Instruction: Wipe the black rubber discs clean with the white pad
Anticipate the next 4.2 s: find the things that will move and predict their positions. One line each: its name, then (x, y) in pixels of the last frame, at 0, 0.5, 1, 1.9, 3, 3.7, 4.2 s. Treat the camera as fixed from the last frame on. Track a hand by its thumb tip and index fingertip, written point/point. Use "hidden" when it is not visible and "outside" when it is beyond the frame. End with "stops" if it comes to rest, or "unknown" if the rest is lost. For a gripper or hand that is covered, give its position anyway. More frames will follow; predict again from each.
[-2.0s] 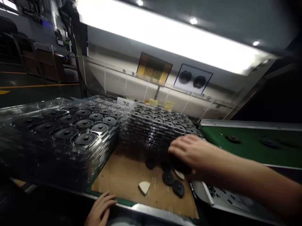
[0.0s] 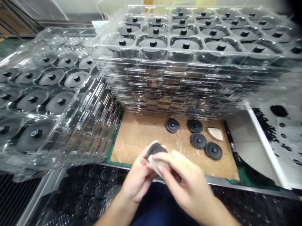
black rubber disc: (157, 154) (167, 170) (173, 182) (155, 158) (154, 176) (161, 177) hidden
white triangular pad: (158, 164) (178, 165) (166, 154) (178, 146) (175, 155) (171, 166) (146, 163)
left hand: (159, 159)/(158, 143) (171, 181)/(166, 152) (172, 186)/(180, 167) (150, 164)/(155, 146) (151, 185)/(159, 158) (158, 181)/(166, 160) unknown
right hand: (161, 162)/(151, 156) (183, 172)/(170, 166) (177, 157)/(165, 153) (175, 152)/(171, 142) (176, 156)/(167, 150) (173, 167)/(156, 168) (169, 164)/(153, 163)

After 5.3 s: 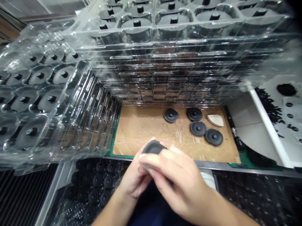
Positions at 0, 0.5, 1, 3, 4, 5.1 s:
black rubber disc: (154, 153) (153, 155) (157, 155) (159, 166) (156, 163) (136, 166)
white triangular pad: (145, 164) (182, 148) (194, 145) (160, 142) (148, 147) (157, 141)
left hand: (156, 165)/(157, 145) (149, 166)/(152, 139) (155, 165)/(156, 139) (157, 168)/(167, 155) (152, 173)/(159, 147) (123, 171)/(141, 144)
right hand: (157, 165)/(145, 157) (182, 145)/(175, 139) (188, 151)/(180, 139) (167, 140)/(155, 143) (164, 147)/(147, 151) (161, 138)/(157, 133)

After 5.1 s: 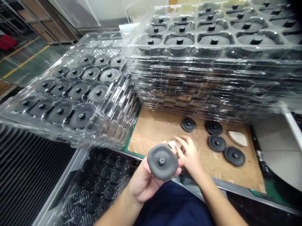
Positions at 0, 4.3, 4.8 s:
black rubber disc: (162, 162) hidden (152, 134)
left hand: (153, 162)/(166, 144) (172, 185)/(180, 162) (146, 132)/(151, 128)
right hand: (177, 143)/(173, 138) (172, 158)/(163, 160) (175, 144)/(172, 138)

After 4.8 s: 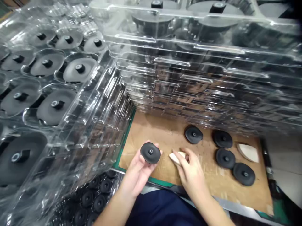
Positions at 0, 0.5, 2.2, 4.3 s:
black rubber disc: (151, 153) (158, 156) hidden outside
white triangular pad: (177, 158) (182, 163) outside hidden
left hand: (143, 155)/(148, 141) (153, 162)/(155, 142) unknown
right hand: (177, 161)/(173, 151) (179, 164)/(173, 157) outside (197, 222)/(171, 221)

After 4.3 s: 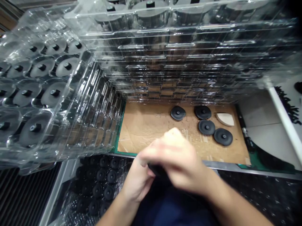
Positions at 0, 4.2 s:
black rubber disc: (159, 171) (161, 163)
left hand: (161, 166)/(159, 145) (152, 169)/(165, 147)
right hand: (161, 151)/(144, 154) (170, 138)/(160, 134)

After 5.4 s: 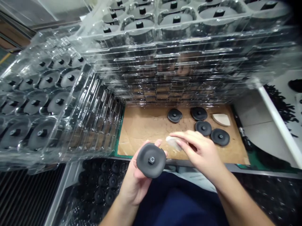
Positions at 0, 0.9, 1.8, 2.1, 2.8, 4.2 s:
black rubber disc: (151, 161) (156, 157) (147, 163) (155, 180) (152, 157) (157, 172)
white triangular pad: (174, 143) (144, 163) (173, 161) (135, 163) (178, 162) (144, 153)
left hand: (141, 171)/(149, 142) (152, 165)/(157, 144) (131, 167)/(149, 145) (142, 174)/(160, 149) (153, 169)/(149, 141) (148, 175)/(164, 155)
right hand: (176, 141)/(168, 138) (158, 172)/(143, 163) (174, 158)/(170, 156) (165, 169)/(147, 162) (180, 159)/(173, 153) (159, 156)/(144, 158)

